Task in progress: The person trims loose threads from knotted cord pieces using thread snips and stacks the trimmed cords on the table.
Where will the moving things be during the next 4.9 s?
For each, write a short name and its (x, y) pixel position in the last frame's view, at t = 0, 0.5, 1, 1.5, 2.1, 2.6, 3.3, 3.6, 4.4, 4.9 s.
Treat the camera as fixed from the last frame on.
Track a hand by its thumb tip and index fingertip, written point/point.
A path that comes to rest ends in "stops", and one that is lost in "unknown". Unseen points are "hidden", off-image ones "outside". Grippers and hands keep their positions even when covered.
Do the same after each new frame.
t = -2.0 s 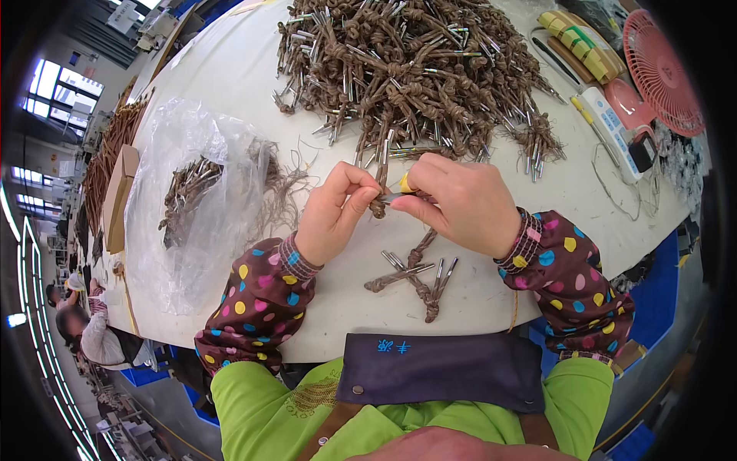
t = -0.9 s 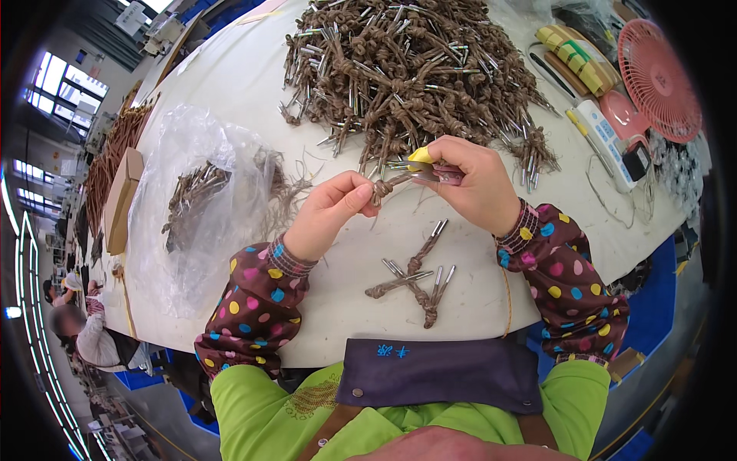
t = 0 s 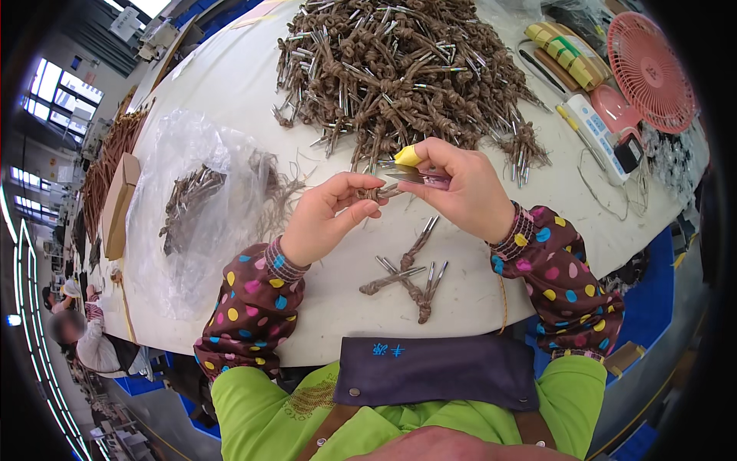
thread snips: (417, 176) (402, 179) (400, 189) (399, 193) (398, 195) (423, 168) (407, 182) (446, 159) (419, 177) (441, 191)
knotted brown cord with metal tips: (386, 191) (380, 189) (380, 191) (381, 194) (382, 197) (391, 192) (384, 193) (390, 184) (391, 186) (417, 201)
left hand: (371, 206)/(374, 181) (370, 204)/(372, 179) (371, 205)/(373, 181) (371, 207)/(374, 182) (372, 208)/(377, 184) (372, 207)/(373, 182) (372, 206)/(373, 181) (365, 196)/(370, 174) (360, 194)/(376, 185) (376, 214)/(388, 177)
right hand: (404, 187)/(409, 161) (406, 196)/(415, 167) (406, 202)/(419, 182) (407, 203)/(423, 190) (409, 205)/(424, 191) (412, 178)/(421, 150) (405, 191)/(407, 158) (426, 158)/(439, 120) (407, 197)/(420, 166) (434, 204)/(438, 183)

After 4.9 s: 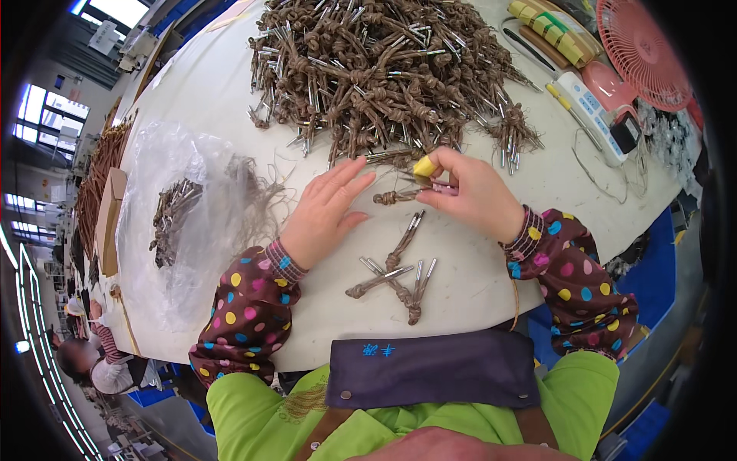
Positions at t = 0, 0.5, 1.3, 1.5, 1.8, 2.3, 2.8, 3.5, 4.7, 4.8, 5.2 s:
thread snips: (428, 183) (421, 212) (407, 192) (418, 182) (373, 197) (406, 169) (406, 177) (409, 170) (401, 181) (396, 184) (403, 173)
knotted brown cord with metal tips: (402, 196) (401, 275) stops
knotted brown cord with metal tips: hidden hidden (370, 206) (360, 232) (362, 235) (368, 170) (370, 179) (367, 189) (368, 190) (366, 189) (380, 180)
left hand: (360, 211)/(370, 172) (354, 199)/(359, 181) (363, 239)/(364, 229) (350, 238)/(350, 230) (339, 233)/(344, 227) (332, 171)/(345, 160) (336, 185)/(339, 170) (341, 186)/(334, 178) (345, 190)/(341, 184) (338, 187)/(334, 180) (367, 194)/(346, 158)
right hand: (421, 197)/(425, 174) (417, 234)/(417, 209) (402, 207)/(395, 177) (407, 200)/(409, 166) (385, 208)/(386, 192) (386, 186)/(391, 165) (389, 190)/(391, 181) (386, 181)/(395, 156) (379, 196)/(383, 169) (378, 198)/(381, 174) (382, 182)/(388, 171)

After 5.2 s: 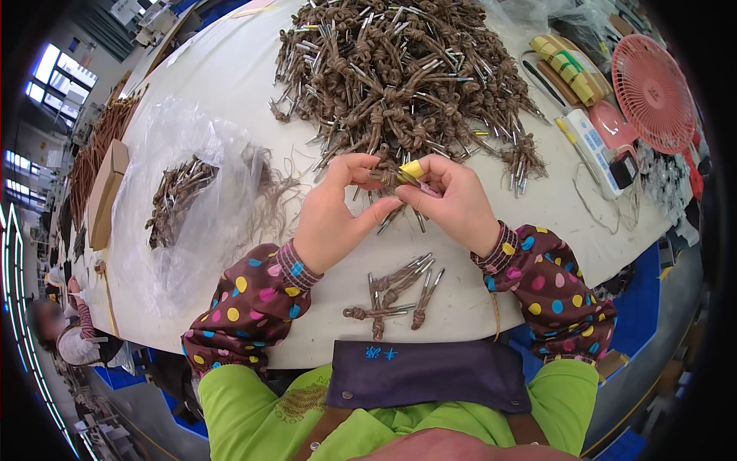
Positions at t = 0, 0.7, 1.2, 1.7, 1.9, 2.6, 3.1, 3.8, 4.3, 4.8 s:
thread snips: (419, 184) (409, 193) (413, 199) (411, 198) (415, 202) (415, 191) (425, 186) (434, 179) (432, 177) (447, 165)
knotted brown cord with metal tips: (397, 188) (404, 212) (404, 224) (401, 222) (391, 200) (390, 203) (394, 216) (396, 206) (393, 217) (372, 194)
left hand: (384, 199)/(369, 162) (362, 189)/(366, 185) (370, 195)/(370, 192) (367, 194)/(366, 191) (352, 180)/(351, 173) (384, 222)/(388, 192) (383, 217)/(385, 207) (381, 217)/(381, 202) (376, 217)/(379, 210) (364, 198)/(369, 199)
right hand: (400, 190)/(404, 181) (395, 199)/(396, 199) (402, 210)/(418, 194) (401, 211)/(417, 191) (398, 206)/(411, 186) (405, 205)/(415, 190) (400, 201)/(412, 182) (409, 192)/(417, 177) (405, 197)/(411, 181) (415, 177)/(425, 154)

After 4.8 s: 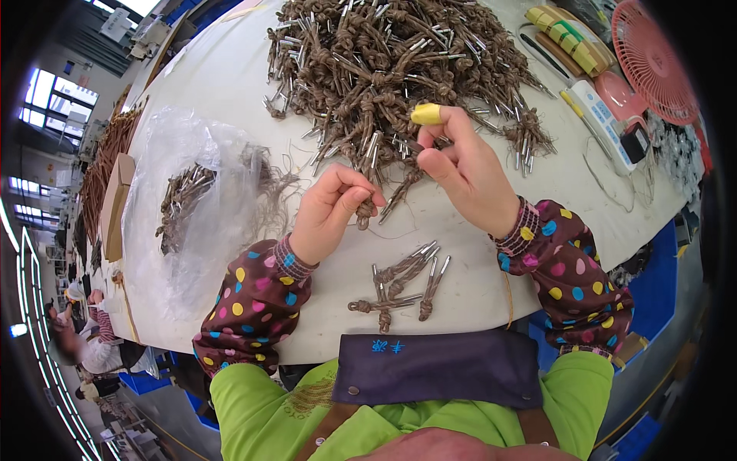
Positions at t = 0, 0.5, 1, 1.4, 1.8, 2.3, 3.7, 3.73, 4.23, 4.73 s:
thread snips: (442, 148) (402, 196) (401, 204) (402, 160) (427, 150) (412, 173) (436, 142) (434, 141) (433, 146) (431, 150)
knotted brown cord with metal tips: (368, 184) (359, 184) (365, 189) (384, 215) (399, 190) (397, 182) (407, 193) (408, 195) stops
left hand: (360, 189)/(365, 189) (355, 186)/(355, 183) (362, 192)/(363, 189) (375, 198)/(376, 197) (357, 184)/(360, 159) (398, 226)/(388, 174) (386, 201)/(388, 194) (386, 202)/(389, 194) (382, 202)/(374, 162) (390, 211)/(393, 189)
right hand: (408, 163)/(419, 138) (387, 205)/(410, 194) (387, 213)/(410, 198) (387, 176)/(391, 162) (404, 160)/(406, 143) (397, 176)/(399, 154) (407, 150)/(405, 151) (407, 150)/(406, 152) (406, 157)/(402, 157) (403, 161)/(404, 160)

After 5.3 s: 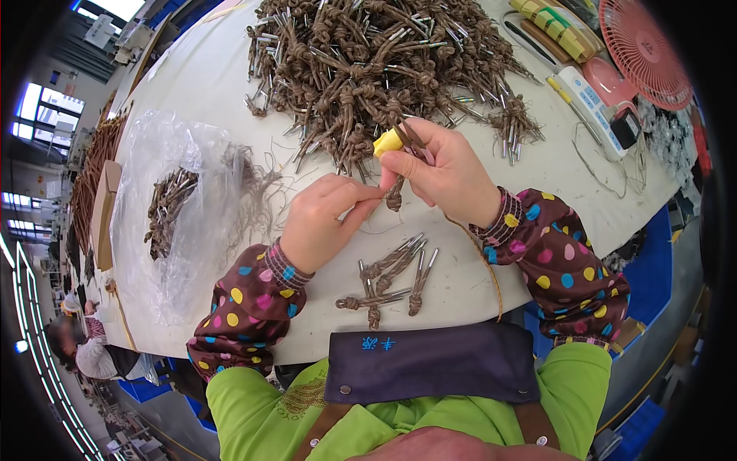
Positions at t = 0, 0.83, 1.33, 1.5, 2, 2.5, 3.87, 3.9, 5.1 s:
thread snips: (413, 143) (388, 182) (384, 183) (384, 186) (424, 139) (425, 126) (404, 159) (406, 158) (421, 151)
knotted brown cord with metal tips: (396, 191) (363, 163) (366, 164) (369, 165) (371, 171) (393, 165) (369, 168) (370, 168) (412, 285)
left hand: (370, 204)/(374, 187) (345, 179)/(343, 175) (348, 182)/(348, 175) (352, 184)/(351, 178) (347, 183)/(349, 178) (340, 182)/(333, 151) (345, 179)/(357, 177) (343, 181)/(353, 180) (366, 213)/(365, 203)
right hand: (384, 154)/(383, 154) (379, 191)/(402, 174) (378, 192)/(408, 181) (379, 193)/(406, 183) (381, 164)/(406, 126) (391, 142)/(396, 132) (385, 177)/(396, 151) (387, 174)/(398, 154) (410, 163)/(417, 138)

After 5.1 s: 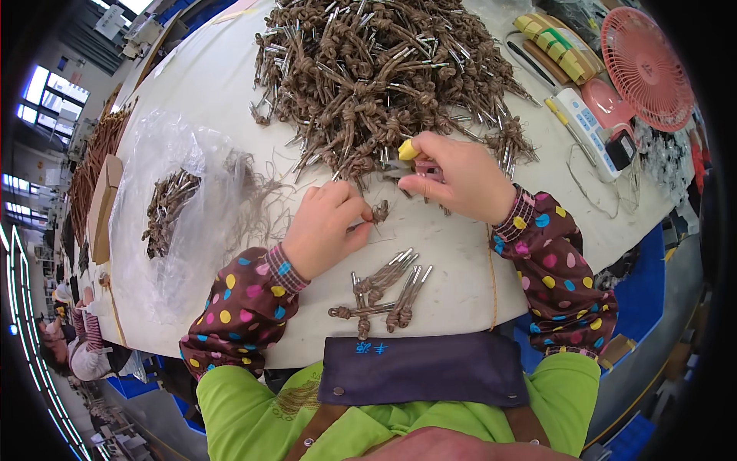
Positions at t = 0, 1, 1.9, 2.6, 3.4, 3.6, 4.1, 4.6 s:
thread snips: (419, 168) (404, 172) (397, 177) (402, 181) (401, 185) (406, 172) stops
knotted brown cord with metal tips: (373, 213) (377, 159) (375, 191) (387, 198) (369, 187) (376, 172) (374, 180) (386, 209)
left hand: (362, 226)/(362, 216) (367, 170)/(370, 168) (345, 171)/(350, 164) (360, 179)/(356, 177) (340, 159)/(340, 152) (355, 164)/(357, 163) (349, 167)/(344, 163) (356, 175)/(354, 174)
right hand: (408, 180)/(416, 155) (382, 178)/(384, 150) (382, 195)/(376, 178) (390, 191)/(415, 175) (376, 195)/(382, 169) (384, 182)/(391, 162) (384, 187)/(384, 181) (392, 187)/(413, 167)

